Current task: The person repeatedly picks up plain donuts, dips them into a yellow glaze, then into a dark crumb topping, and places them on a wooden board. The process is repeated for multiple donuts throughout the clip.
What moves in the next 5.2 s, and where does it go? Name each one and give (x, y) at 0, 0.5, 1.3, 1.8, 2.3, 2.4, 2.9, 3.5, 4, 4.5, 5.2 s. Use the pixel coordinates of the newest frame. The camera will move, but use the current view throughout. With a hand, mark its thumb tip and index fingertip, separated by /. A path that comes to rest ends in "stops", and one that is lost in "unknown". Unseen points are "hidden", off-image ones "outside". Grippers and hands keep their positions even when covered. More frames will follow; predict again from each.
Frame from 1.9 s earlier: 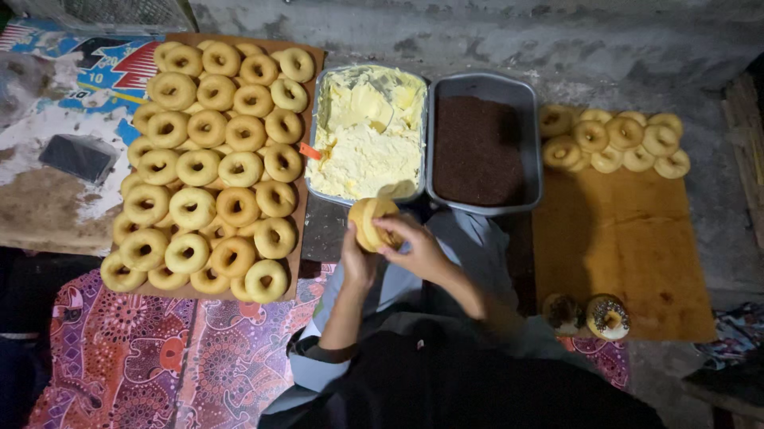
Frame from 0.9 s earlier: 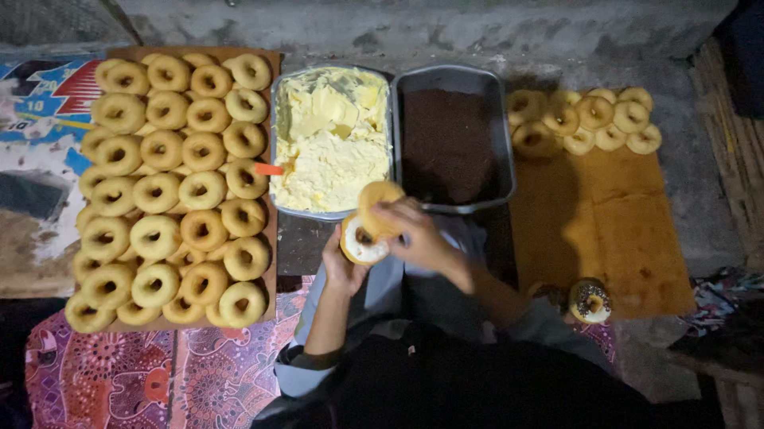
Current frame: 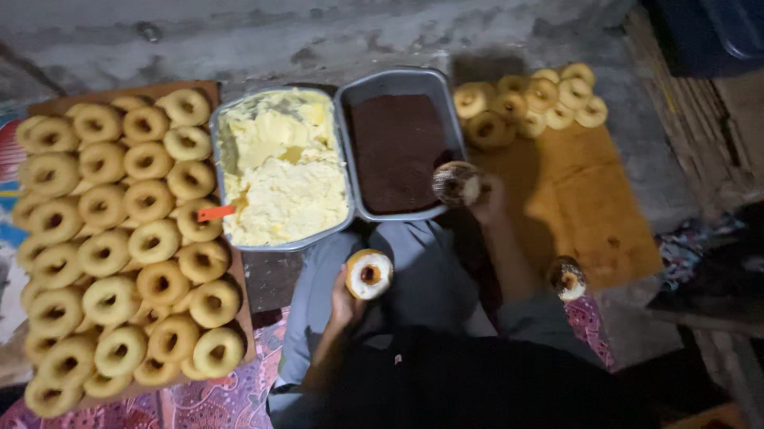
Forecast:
ring donut: (456, 184) (622, 261) (610, 268) stops
ring donut: (369, 274) (364, 268) (381, 266) (442, 171) (440, 183) (469, 187) (667, 256) (655, 259) (650, 251) stops
left hand: (341, 265)/(364, 258) (335, 260)/(359, 253) (350, 259)/(378, 252) (356, 252)/(349, 243) (362, 257)/(342, 235) (361, 257)/(342, 232) (356, 252)/(335, 228) stops
right hand: (481, 174)/(468, 167) (657, 261)/(650, 242) (617, 245)/(634, 247) (447, 171)/(450, 160) (445, 176)/(439, 168) (488, 187)/(485, 174) (682, 255)/(676, 236) (684, 260)/(673, 247) (670, 250)/(672, 251) (626, 240)/(670, 265) (635, 281)/(653, 288)

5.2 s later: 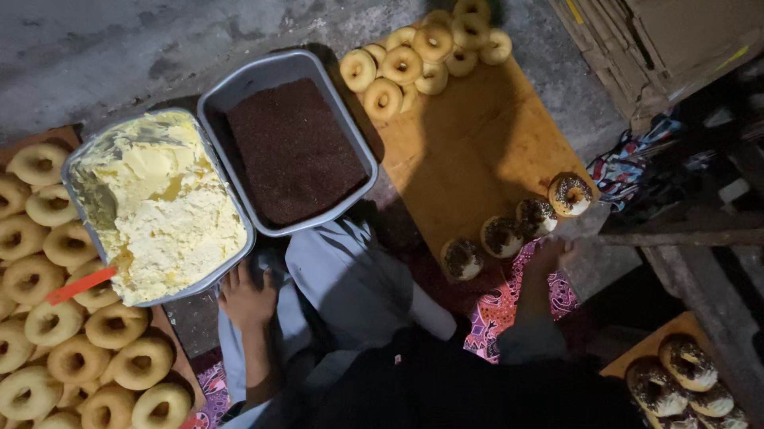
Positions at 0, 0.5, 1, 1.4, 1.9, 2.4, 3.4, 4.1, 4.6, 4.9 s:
pale ring donut: hidden hidden hidden hidden hidden hidden hidden hidden (406, 62) (374, 164)
golden ring donut: (382, 99) (382, 99) (382, 99) (382, 99) (382, 99) (382, 99) (382, 99) (382, 99) (381, 104) (351, 219)
left hand: (270, 272)/(241, 256) (269, 273)/(243, 255) (268, 274)/(242, 255) (269, 273)/(243, 255) (270, 273)/(244, 254) (270, 273)/(246, 254) (271, 270)/(249, 252) (271, 271)/(251, 258) (267, 270)/(252, 259) (330, 277)/(307, 247)
right hand: (566, 224)/(586, 225) (522, 227)/(571, 219) (518, 221)/(569, 207) (521, 224)/(567, 225) (481, 245)/(522, 222) (485, 240)/(524, 223) (512, 243)/(536, 242) (385, 80)/(403, 50) (396, 79)/(423, 55) (368, 210)/(377, 170)

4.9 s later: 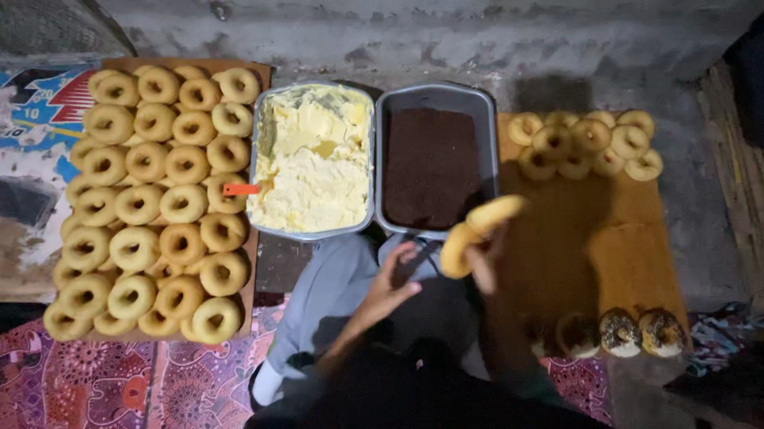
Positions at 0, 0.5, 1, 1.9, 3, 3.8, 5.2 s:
pale ring donut: (495, 212) (359, 270) (324, 227) (365, 188) (309, 174) (333, 202) (301, 264)
golden ring donut: (460, 249) (348, 297) (296, 279) (277, 280) (276, 280) (279, 275) (286, 265)
left hand: (414, 288)/(407, 254) (327, 278)/(329, 279) (265, 270)/(289, 260) (241, 276)/(270, 262) (243, 280)/(270, 265) (246, 273)/(270, 258) (267, 259)/(299, 243)
right hand: (472, 248)/(495, 218) (364, 282)/(372, 255) (326, 247)/(321, 223) (362, 206)/(355, 188) (311, 186)/(311, 165) (334, 211)/(335, 184) (316, 282)/(309, 253)

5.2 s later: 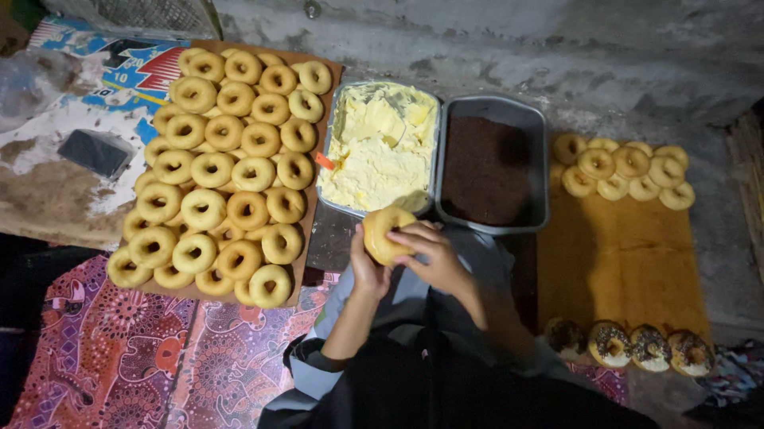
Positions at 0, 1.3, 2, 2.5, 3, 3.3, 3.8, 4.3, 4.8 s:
pale ring donut: (392, 234) (364, 223) (386, 236) (408, 209) (465, 200) (486, 203) (541, 251) (577, 313) (580, 314)
golden ring donut: (371, 236) (347, 241) (365, 233) (382, 247) (393, 252) (421, 279) (418, 277) (419, 272) (436, 276)
left hand: (355, 228)/(382, 218) (323, 229)/(349, 220) (354, 233)/(365, 217) (353, 239)/(376, 227) (366, 242)/(390, 234) (401, 263)/(421, 261) (397, 262)/(421, 262) (398, 257)/(419, 257) (419, 256)/(444, 263)
right hand: (402, 252)/(401, 224) (369, 244)/(359, 223) (386, 256)/(389, 229) (405, 227)/(405, 204) (475, 208)/(473, 188) (486, 211)/(486, 195) (571, 255)/(564, 244) (576, 321)/(598, 313) (567, 311)/(566, 304)

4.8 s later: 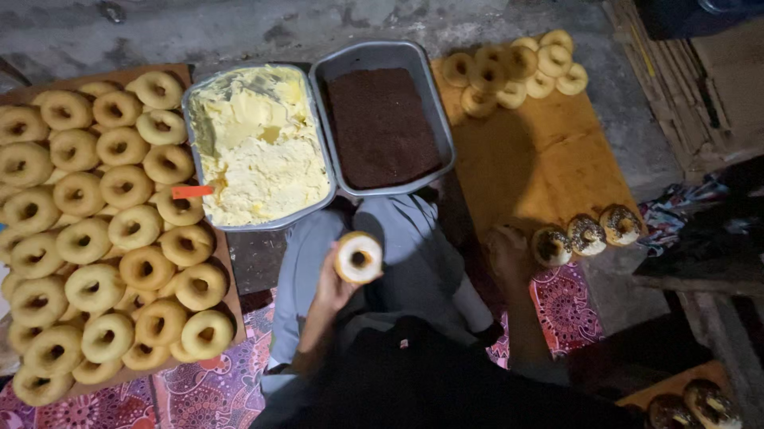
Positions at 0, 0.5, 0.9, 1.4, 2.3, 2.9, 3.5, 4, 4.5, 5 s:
golden ring donut: (358, 257) (411, 147) (391, 160) (499, 201) (498, 218) (498, 218) (499, 217) (495, 223) stops
ring donut: (487, 76) (487, 76) (487, 76) (487, 76) (487, 76) (487, 76) (487, 76) (487, 76) (487, 90) (491, 129)
ring donut: (479, 100) (479, 100) (479, 100) (479, 100) (479, 100) (479, 100) (479, 100) (479, 100) (479, 100) (478, 121)
left hand: (332, 245)/(361, 242) (323, 239)/(339, 234) (320, 243)/(336, 236) (331, 240)/(341, 246) (338, 244)/(341, 245) (338, 243)/(342, 245) (337, 242)/(339, 244) (335, 238)/(343, 241) stops
right hand: (491, 241)/(490, 234) (415, 152)/(413, 141) (400, 164)/(393, 155) (521, 206)/(521, 198) (485, 256)/(519, 221) (487, 240)/(528, 215) (480, 226)/(524, 204) (493, 198)/(528, 187) (459, 102)/(484, 94) (481, 125)/(506, 121)

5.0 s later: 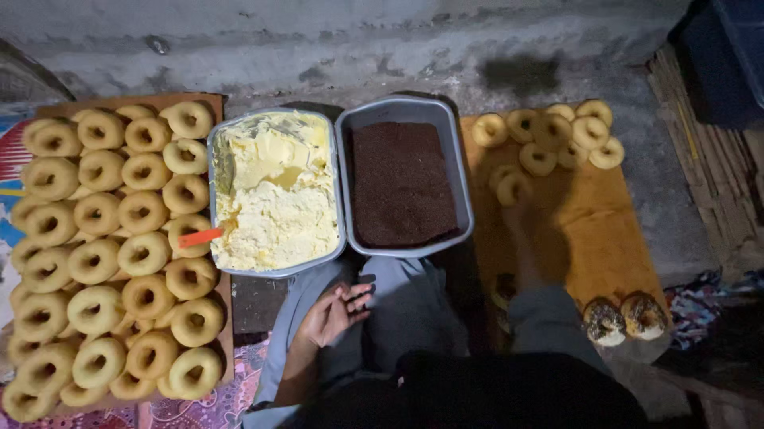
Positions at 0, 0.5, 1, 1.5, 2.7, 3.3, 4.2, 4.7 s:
ring donut: (514, 188) (524, 171) (507, 180) (507, 189) (294, 301) (220, 297) (235, 317) (259, 235)
ring donut: (501, 180) (501, 186) (491, 194) (484, 195) (266, 305) (222, 312) (224, 315) (237, 312)
left hand: (338, 289)/(343, 296) (333, 291)/(338, 298) (336, 291)/(341, 296) (334, 294)/(340, 298) (276, 301)/(290, 280) (207, 305)/(235, 282) (211, 307)/(241, 284) (224, 320)/(240, 295)
right hand: (504, 186)/(531, 184) (513, 167)/(538, 171) (504, 173)/(525, 174) (498, 193)/(516, 193) (299, 318)/(305, 293) (252, 310)/(231, 298) (272, 329)/(245, 320) (270, 252)/(250, 235)

